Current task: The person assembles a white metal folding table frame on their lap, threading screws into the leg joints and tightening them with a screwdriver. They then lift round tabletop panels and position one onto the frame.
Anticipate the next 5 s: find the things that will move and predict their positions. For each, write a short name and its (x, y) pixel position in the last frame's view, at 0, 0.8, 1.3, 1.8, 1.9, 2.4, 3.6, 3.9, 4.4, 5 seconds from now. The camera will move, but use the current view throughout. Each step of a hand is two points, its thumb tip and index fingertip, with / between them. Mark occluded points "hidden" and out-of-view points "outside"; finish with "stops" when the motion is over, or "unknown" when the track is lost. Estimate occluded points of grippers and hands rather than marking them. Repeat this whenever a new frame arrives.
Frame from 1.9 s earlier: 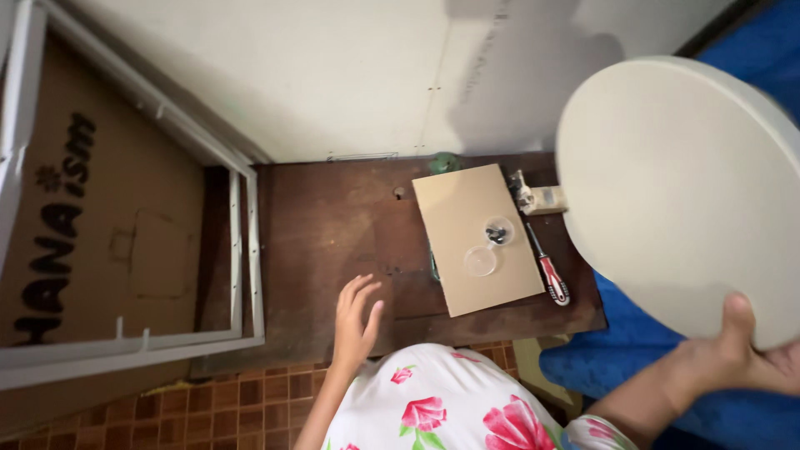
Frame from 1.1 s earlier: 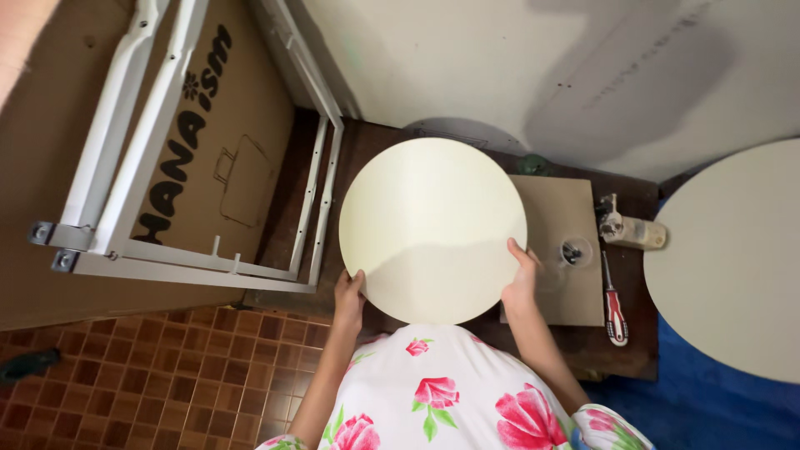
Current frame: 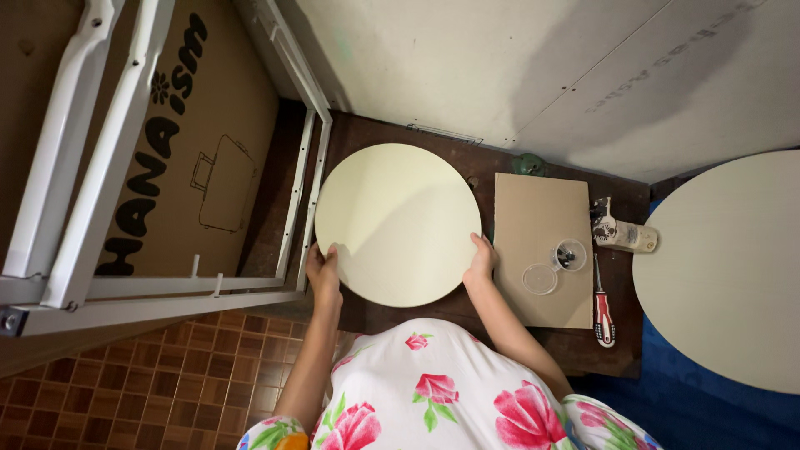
larger round cream tabletop panel: (758, 271) (758, 271) (758, 271) (758, 271) (758, 271) (758, 271) (782, 279) (780, 292) outside (599, 279)
left hand: (333, 246)/(328, 237) (336, 247)/(324, 240) (349, 253)/(326, 242) (353, 254)/(325, 238) (358, 258)/(336, 238) (429, 285)/(420, 254) (432, 283)/(433, 263) (430, 289)/(433, 267) (388, 302)/(384, 304) (409, 266)/(424, 247)
right hand: (473, 233)/(473, 226) (471, 264)/(479, 253) (449, 267)/(472, 253) (438, 272)/(466, 252) (433, 277)/(461, 252) (443, 320)/(443, 294) outside outside outside (724, 396)/(752, 396)

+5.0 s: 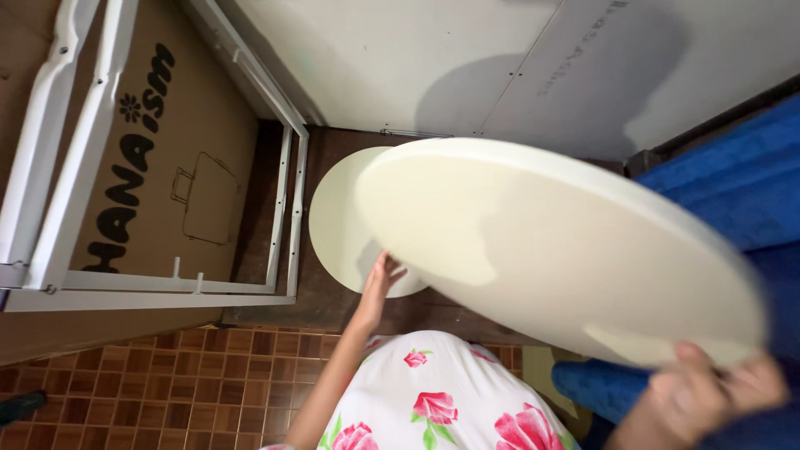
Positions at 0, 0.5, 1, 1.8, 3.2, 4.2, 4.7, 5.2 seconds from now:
larger round cream tabletop panel: (556, 250) (379, 226) (358, 247) (377, 228) (377, 225) stops
left hand: (376, 261)/(392, 243) (307, 314)/(313, 300) (304, 316)/(301, 314) (345, 293)/(343, 303) (393, 231)/(389, 203) (307, 319)/(305, 314) (326, 325)/(321, 310) (332, 295)/(330, 288)
right hand: (671, 337)/(697, 332) (484, 190)/(486, 174) (428, 183)/(427, 182) (430, 169)/(433, 164) (398, 308)/(384, 295) (452, 210)/(444, 198) (416, 157)/(424, 147) (422, 155)/(427, 154)

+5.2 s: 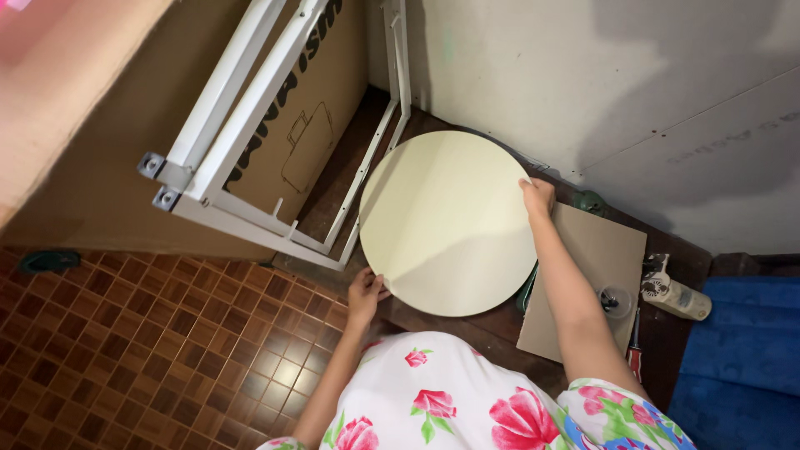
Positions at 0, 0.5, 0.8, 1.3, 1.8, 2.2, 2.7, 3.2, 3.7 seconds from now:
larger round cream tabletop panel: (450, 222) (437, 209) (444, 222) (558, 297) (750, 425) outside outside outside outside
left hand: (380, 275)/(378, 267) (351, 281)/(345, 265) (328, 282)/(328, 266) (408, 263)/(412, 244) (525, 290)/(536, 259) (446, 290)/(455, 266) (448, 293)/(453, 270) stops
right hand: (519, 177)/(522, 178) (535, 176)/(532, 177) (577, 204)/(576, 217) (664, 396)/(681, 379) outside outside outside outside outside

